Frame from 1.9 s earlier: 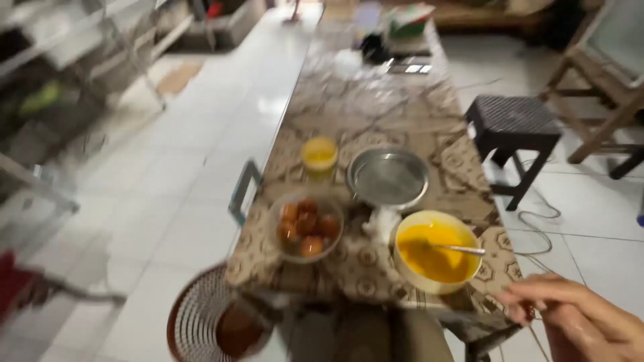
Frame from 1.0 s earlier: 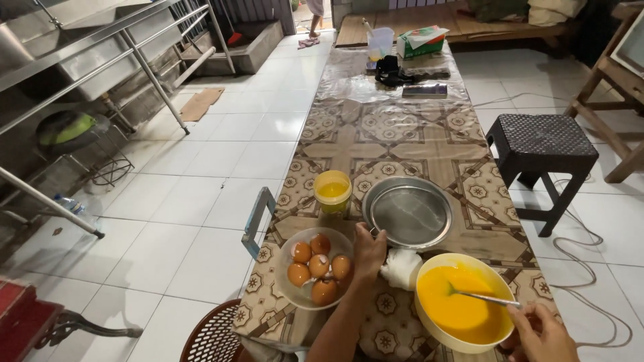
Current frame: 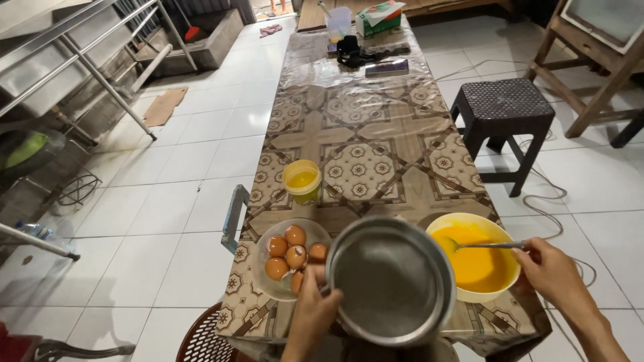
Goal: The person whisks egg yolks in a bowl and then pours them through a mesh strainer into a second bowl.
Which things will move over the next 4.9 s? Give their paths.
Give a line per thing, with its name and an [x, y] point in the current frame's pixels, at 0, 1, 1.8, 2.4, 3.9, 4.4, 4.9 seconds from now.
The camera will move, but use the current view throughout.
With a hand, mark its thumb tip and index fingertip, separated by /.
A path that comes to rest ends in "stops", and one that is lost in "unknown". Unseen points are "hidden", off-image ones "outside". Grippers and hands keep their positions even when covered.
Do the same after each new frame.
cream bowl of egg yolks: [473, 256] [481, 224] [399, 266] [383, 270] [389, 272] [403, 258] [393, 259]
metal spoon: [483, 245] [493, 222] [402, 286] [387, 297] [385, 309] [414, 237] [389, 284]
round metal mesh strainer with bowl: [389, 282] [396, 297] [416, 297] stops
left hand: [339, 294]/[334, 278] [356, 311]/[345, 294] [385, 239]/[382, 240] [387, 240]/[385, 235] [363, 235]/[371, 229] [370, 226]/[374, 219] [361, 228]/[369, 221]
right hand: [513, 251]/[514, 256] [525, 211]/[518, 216] [442, 245]/[443, 209] [450, 257]/[456, 254] [442, 248]/[431, 243] [460, 210]/[448, 199] [441, 229]/[431, 227]

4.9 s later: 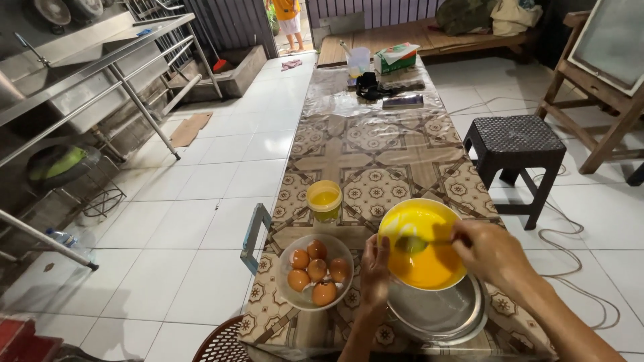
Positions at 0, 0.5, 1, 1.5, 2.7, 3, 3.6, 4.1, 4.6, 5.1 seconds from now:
cream bowl of egg yolks: [424, 243] [419, 250] [409, 251] [416, 252] [424, 253] [413, 247] [414, 250] [410, 250] [416, 260] [423, 254]
metal spoon: [429, 243] [420, 243] [444, 256] [432, 275] [423, 250] [428, 254] [431, 254] [447, 268] [428, 275] [444, 254]
left hand: [384, 238]/[390, 235] [380, 241]/[385, 239] [376, 246]/[375, 242] [379, 247]/[381, 242] [387, 242]/[388, 237] [380, 241]/[376, 235] [381, 243]/[378, 238] [376, 246]/[376, 241] [382, 251]/[382, 246] [388, 249]/[386, 241]
right hand: [457, 242]/[448, 241] [452, 249]/[440, 235] [453, 258]/[451, 260] [451, 261]/[442, 267] [450, 242]/[433, 239] [447, 251]/[434, 244] [453, 246]/[449, 252] [469, 256]/[457, 254] [455, 288]/[430, 283] [466, 261]/[452, 245]

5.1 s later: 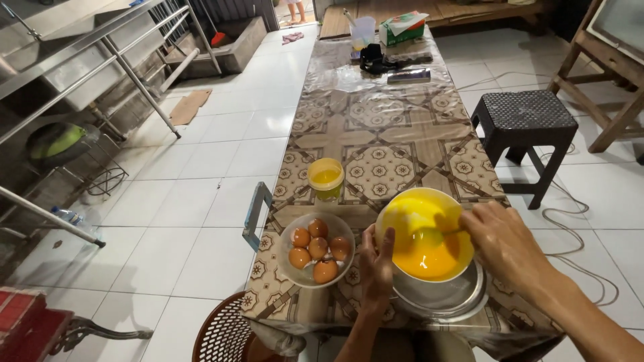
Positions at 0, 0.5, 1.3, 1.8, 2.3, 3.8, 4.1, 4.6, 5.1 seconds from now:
metal spoon: [446, 234] [426, 231] [444, 228] [448, 215] [419, 211] [420, 208] [443, 222] [436, 248] [433, 232]
right hand: [468, 241]/[455, 225] [443, 250]/[430, 233] [461, 235]/[447, 234] [481, 224]/[462, 212] [451, 228]/[440, 214] [456, 223]/[435, 204] [459, 234]/[454, 220] [450, 243]/[437, 237] [461, 227]/[455, 225]

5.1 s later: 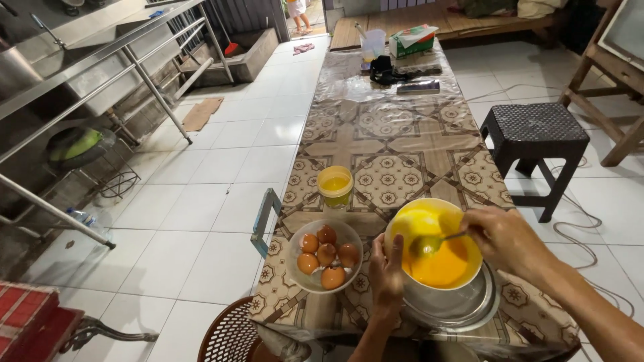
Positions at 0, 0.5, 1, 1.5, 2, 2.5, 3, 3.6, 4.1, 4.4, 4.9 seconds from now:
metal spoon: [443, 239] [446, 246] [448, 244] [455, 235] [454, 247] [448, 223] [450, 230] [443, 224] [457, 265] stops
right hand: [470, 235]/[464, 233] [471, 239]/[461, 240] [466, 240]/[462, 242] [481, 239]/[471, 227] [464, 240]/[461, 250] [459, 217]/[451, 228] [473, 229]/[465, 228] [480, 232]/[459, 216] [485, 265]/[471, 240] [432, 298]/[429, 303] [428, 293]/[425, 292]

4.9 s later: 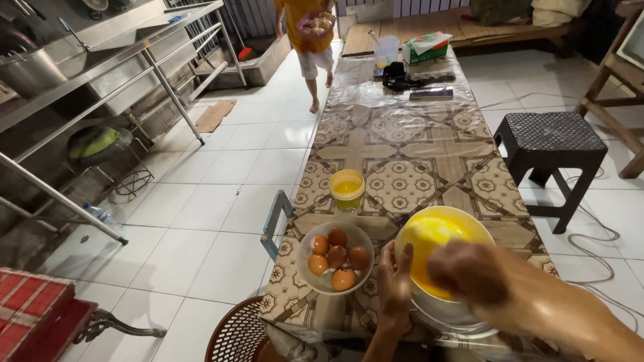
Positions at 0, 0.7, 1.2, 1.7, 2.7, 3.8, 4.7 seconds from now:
metal spoon: [468, 272] [469, 275] [457, 270] [466, 265] [473, 218] [472, 261] [469, 271]
right hand: [439, 294]/[436, 293] [487, 266]/[489, 237] [486, 266]/[473, 264] [489, 260]/[481, 263] [497, 242]/[492, 224] [501, 262]/[490, 257] [499, 274]/[489, 263]

